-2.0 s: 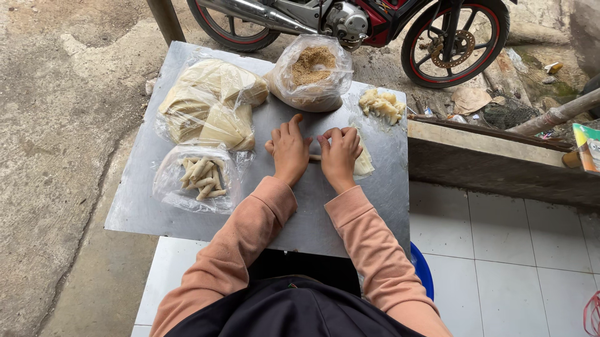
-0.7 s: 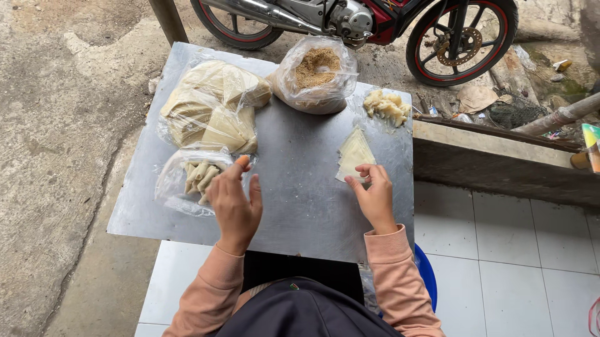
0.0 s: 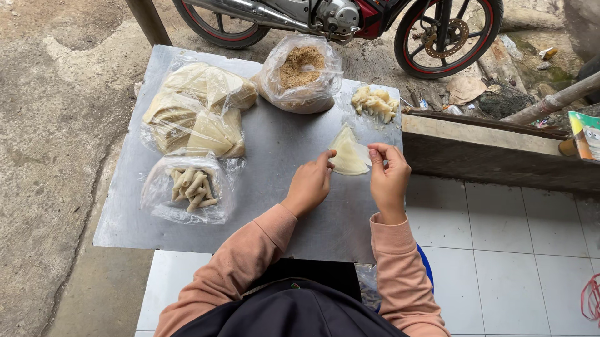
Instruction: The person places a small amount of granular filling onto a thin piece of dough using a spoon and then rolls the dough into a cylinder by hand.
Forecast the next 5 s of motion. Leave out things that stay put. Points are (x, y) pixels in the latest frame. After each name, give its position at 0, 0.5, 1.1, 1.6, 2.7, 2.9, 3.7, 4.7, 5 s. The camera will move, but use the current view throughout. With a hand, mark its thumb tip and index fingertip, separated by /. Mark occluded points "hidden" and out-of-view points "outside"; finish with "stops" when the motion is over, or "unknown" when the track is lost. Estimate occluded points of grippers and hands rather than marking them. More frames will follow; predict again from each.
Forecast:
thin triangular dough wrapper: (357, 155) (306, 182) stops
small clear plastic spoon: (314, 69) (314, 69) (317, 63) (317, 65) (326, 180) (323, 185) (343, 157) (309, 69) (309, 69)
left hand: (328, 170)/(333, 152) (294, 172)/(291, 164) (287, 191)/(283, 172) (291, 190)/(281, 170) (286, 192)/(280, 171) (288, 192)/(282, 171) (288, 191)/(285, 168) (302, 192)/(296, 168) (302, 193)/(297, 169)
right hand: (372, 150)/(371, 147) (305, 168)/(308, 158) (330, 63)/(330, 58) (334, 55)/(329, 58) (354, 174)/(347, 174) (346, 180)/(340, 179) (378, 154)/(369, 153) (322, 196)/(328, 189) (315, 193)/(316, 192)

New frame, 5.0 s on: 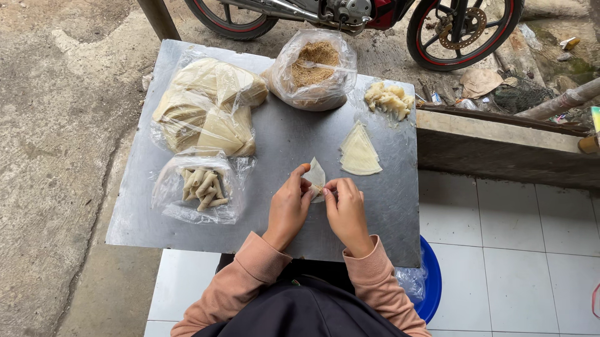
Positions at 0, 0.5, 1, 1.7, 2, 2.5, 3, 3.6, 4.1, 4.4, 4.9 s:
thin triangular dough wrapper: (315, 181) (314, 177) (312, 176) (314, 174) (313, 170) (311, 168) (311, 167) (313, 160) (312, 149) (311, 144) (321, 157)
left hand: (313, 190)/(307, 166) (307, 200)/(315, 178) (312, 191)/(310, 173) (307, 186)/(313, 170) (313, 178)/(304, 162) (309, 175)/(306, 165) (308, 172)/(308, 164) (308, 161)/(297, 143) (309, 139)/(301, 119) (311, 147)/(311, 129) (323, 162)/(317, 137)
right hand: (325, 191)/(326, 190) (321, 193)/(316, 188) (316, 186)/(315, 184) (318, 186)/(321, 184) (313, 179)/(325, 176) (317, 174)/(321, 173) (318, 174)/(320, 172) (317, 160)/(322, 157) (346, 125)/(350, 130) (341, 164)/(345, 160) (387, 139)/(377, 123)

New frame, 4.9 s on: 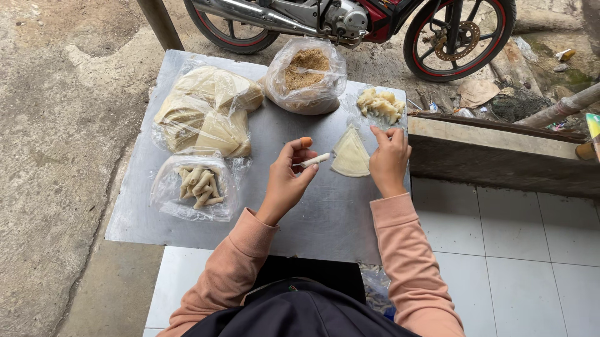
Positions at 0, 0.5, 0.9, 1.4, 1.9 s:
thin triangular dough wrapper: (314, 161) (321, 171) (328, 187) (330, 196) (334, 198)
left hand: (316, 165)/(309, 141) (319, 175)/(309, 148) (328, 192)/(311, 156) (330, 201)/(311, 159) (333, 207)/(311, 160)
right hand: (380, 144)/(370, 129) (384, 128)/(373, 122) (350, 200)/(351, 183) (347, 197)/(338, 190) (367, 188)/(349, 181)

